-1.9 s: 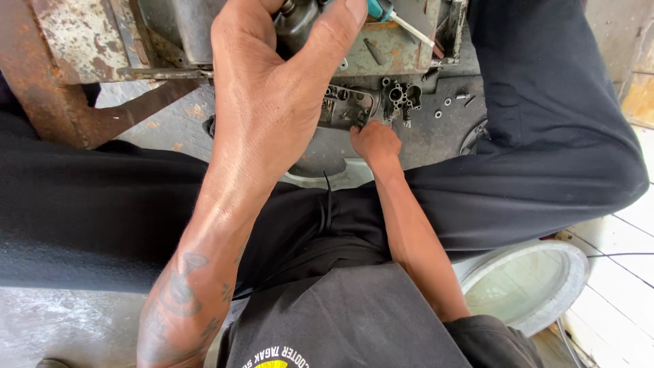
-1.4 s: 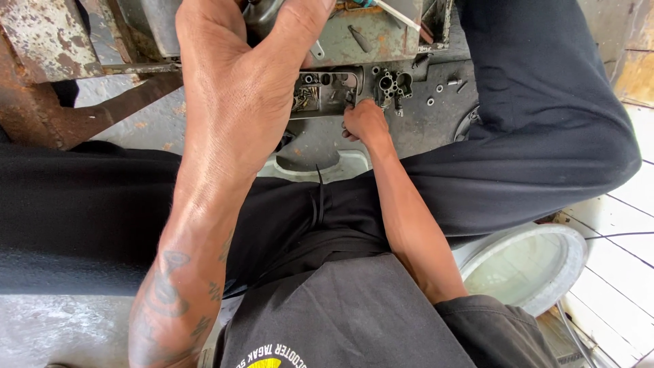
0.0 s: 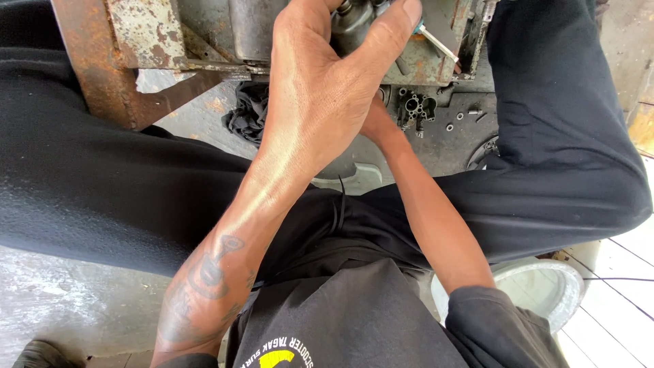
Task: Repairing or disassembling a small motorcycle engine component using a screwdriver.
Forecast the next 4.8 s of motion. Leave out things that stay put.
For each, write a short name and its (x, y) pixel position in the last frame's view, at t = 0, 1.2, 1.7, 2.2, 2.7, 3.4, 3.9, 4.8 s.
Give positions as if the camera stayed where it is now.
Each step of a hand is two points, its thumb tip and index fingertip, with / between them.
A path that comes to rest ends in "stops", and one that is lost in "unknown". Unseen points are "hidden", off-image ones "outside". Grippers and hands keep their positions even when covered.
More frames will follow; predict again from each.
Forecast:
dark metal parts tray: hidden (362, 104) (367, 112) (367, 108) (363, 126) (358, 138) stops
left hand: (405, 17)/(395, 9) (396, 27)/(389, 8) (394, 31)/(394, 8) (401, 28)/(395, 8) (401, 33)/(401, 10) (399, 30)/(393, 4) (394, 33)/outside (403, 26)/(392, 4)
right hand: (329, 107)/(337, 82) (349, 114)/(350, 106) (338, 127)/(342, 123) (341, 132)/(343, 138) (332, 147)/(330, 147) (353, 91)/(360, 97) (356, 98)/(364, 93) (369, 105)/(370, 99)

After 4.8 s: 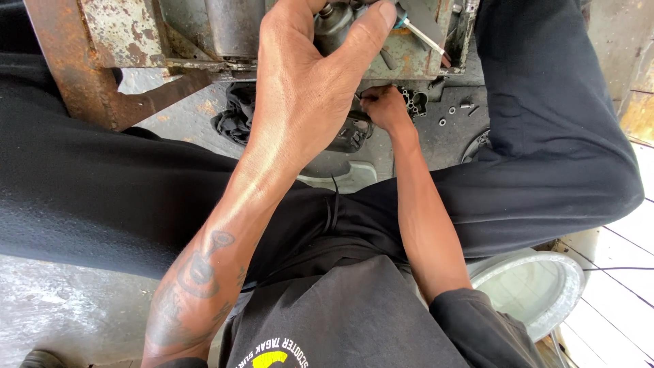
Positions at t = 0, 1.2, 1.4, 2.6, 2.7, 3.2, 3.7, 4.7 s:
grey metal carburetor cover: (333, 25) (333, 29) (329, 24) hidden hidden hidden hidden (304, 24)
dark metal parts tray: (346, 134) (346, 134) (346, 134) (335, 136) (333, 136) (330, 130) (339, 121) (349, 108)
left hand: (381, 22)/(371, 1) (372, 42)/outside (374, 24)/(368, 7) outside/(343, 30) (346, 0)/(343, 30) outside/(334, 46) (342, 6)/(337, 34) (351, 10)/(345, 36)
right hand: (363, 103)/(364, 98) (319, 95)/(335, 90) (322, 94)/(337, 98) (322, 140)/(330, 145) (323, 135)/(328, 133) (340, 128)/(342, 128) (359, 120)/(368, 138) (347, 111)/(354, 103)

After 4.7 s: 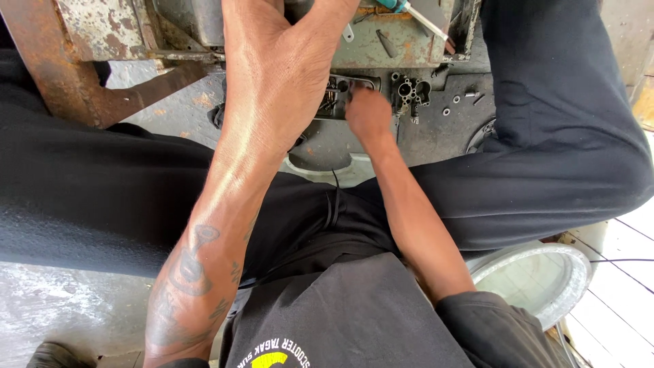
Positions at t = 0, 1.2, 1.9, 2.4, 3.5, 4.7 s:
grey metal carburetor cover: (296, 8) (322, 0) hidden hidden hidden outside
short steel banjo bolt: hidden (357, 90) hidden hidden hidden outside
left hand: outside/(341, 21) outside unknown
right hand: (349, 103)/(356, 94) (364, 84)/(358, 91) unknown

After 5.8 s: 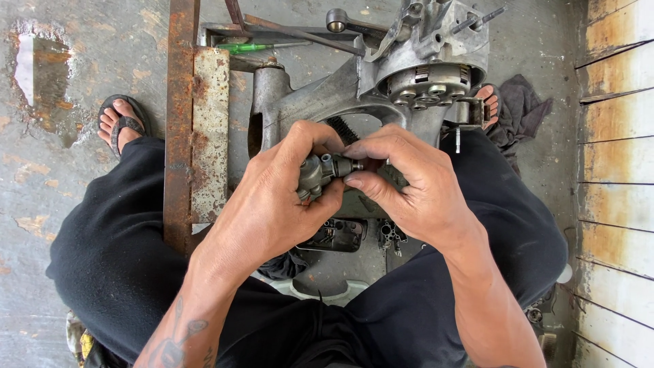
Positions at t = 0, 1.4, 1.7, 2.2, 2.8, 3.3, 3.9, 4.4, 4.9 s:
grey metal carburetor cover: (314, 174) (316, 148) (314, 152) (315, 158) (313, 159) (310, 149) (316, 153) (313, 157) (318, 161)
short steel banjo bolt: (359, 165) (373, 148) (365, 144) (360, 146) (364, 157) (363, 141) (368, 144) hidden hidden
banjo fitting with grey hose stub: (344, 166) (356, 147) (352, 143) (352, 147) (350, 157) (350, 141) (355, 145) (356, 136) (363, 142)
left hand: (341, 187)/(334, 142) (335, 160)/(327, 111) (340, 170)/(336, 132) (351, 168)/(343, 134) (348, 186)/(344, 133) (342, 159)/(328, 132) (345, 167)/(334, 128) (347, 156)/(334, 132) (348, 162)/(341, 135)
right hand: (349, 181)/(353, 153) (361, 156)/(373, 131) (354, 155)/(362, 129) (356, 150)/(359, 136) (348, 168)/(355, 148) (358, 145)/(378, 111) (357, 157)/(354, 132) (379, 127)/(370, 116) (357, 154)/(346, 136)

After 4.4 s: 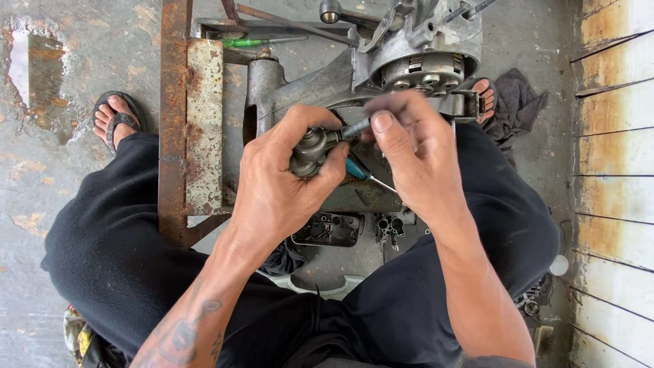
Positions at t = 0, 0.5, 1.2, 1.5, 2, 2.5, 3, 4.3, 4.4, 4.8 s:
grey metal carburetor cover: (311, 151) (316, 154) (300, 147) (305, 153) (314, 168) (319, 169) (314, 154) stops
banjo fitting with grey hose stub: (354, 130) (361, 136) (347, 157) (352, 159) (364, 165) (360, 159) (353, 155) (346, 151) hidden hidden
left hand: (345, 150)/(331, 125) (346, 156)/(338, 128) (321, 140)/(319, 131) (336, 151)/(327, 133) (355, 178)/(369, 148) (350, 176)/(368, 149) (346, 159)/(359, 149) (362, 165)/(345, 114) (358, 163)/(342, 130) (356, 153)/(346, 140)
right hand: (377, 121)/(368, 110) (355, 148)/(344, 130) (338, 159)/(341, 134) (341, 160)/(344, 136) (356, 159)/(366, 145) (349, 168)/(359, 147) (350, 160)/(351, 122) (346, 162)/(348, 143) (338, 163)/(339, 146) (341, 156)/(344, 141)

